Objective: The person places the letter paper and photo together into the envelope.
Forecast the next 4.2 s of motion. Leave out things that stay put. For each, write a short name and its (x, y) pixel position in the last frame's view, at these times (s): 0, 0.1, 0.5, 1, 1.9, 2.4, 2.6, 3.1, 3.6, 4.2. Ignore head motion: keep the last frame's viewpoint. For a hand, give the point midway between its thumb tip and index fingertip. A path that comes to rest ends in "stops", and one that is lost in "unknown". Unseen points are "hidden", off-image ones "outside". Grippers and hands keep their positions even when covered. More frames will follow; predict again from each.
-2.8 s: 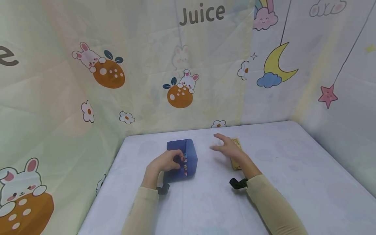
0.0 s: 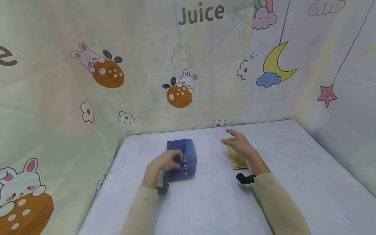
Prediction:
right hand: (226, 136) (226, 135) (230, 135) (232, 136) (234, 139) (235, 140) unknown

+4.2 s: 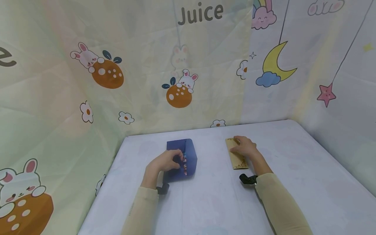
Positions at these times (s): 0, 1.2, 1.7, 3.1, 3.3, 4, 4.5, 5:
folded tan letter paper: (237, 153) (237, 153) (235, 152) (220, 139) (219, 138) (211, 141) stops
right hand: (235, 144) (234, 144) (233, 144) (226, 134) (224, 134) (216, 137) stops

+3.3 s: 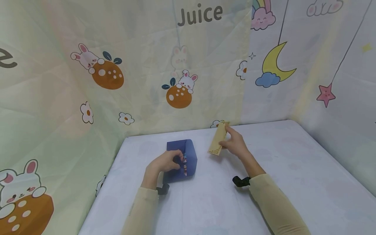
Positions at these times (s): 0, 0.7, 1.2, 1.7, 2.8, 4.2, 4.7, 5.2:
folded tan letter paper: (219, 138) (211, 142) (209, 142) (210, 143) (205, 146) (190, 155) stops
right hand: (224, 135) (216, 138) (214, 139) (214, 139) (211, 141) (195, 151) stops

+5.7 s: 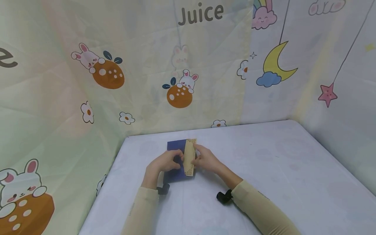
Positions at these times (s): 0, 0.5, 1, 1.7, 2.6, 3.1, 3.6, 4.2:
right hand: (194, 153) (193, 156) (190, 158) (187, 160) (182, 164) (187, 157) stops

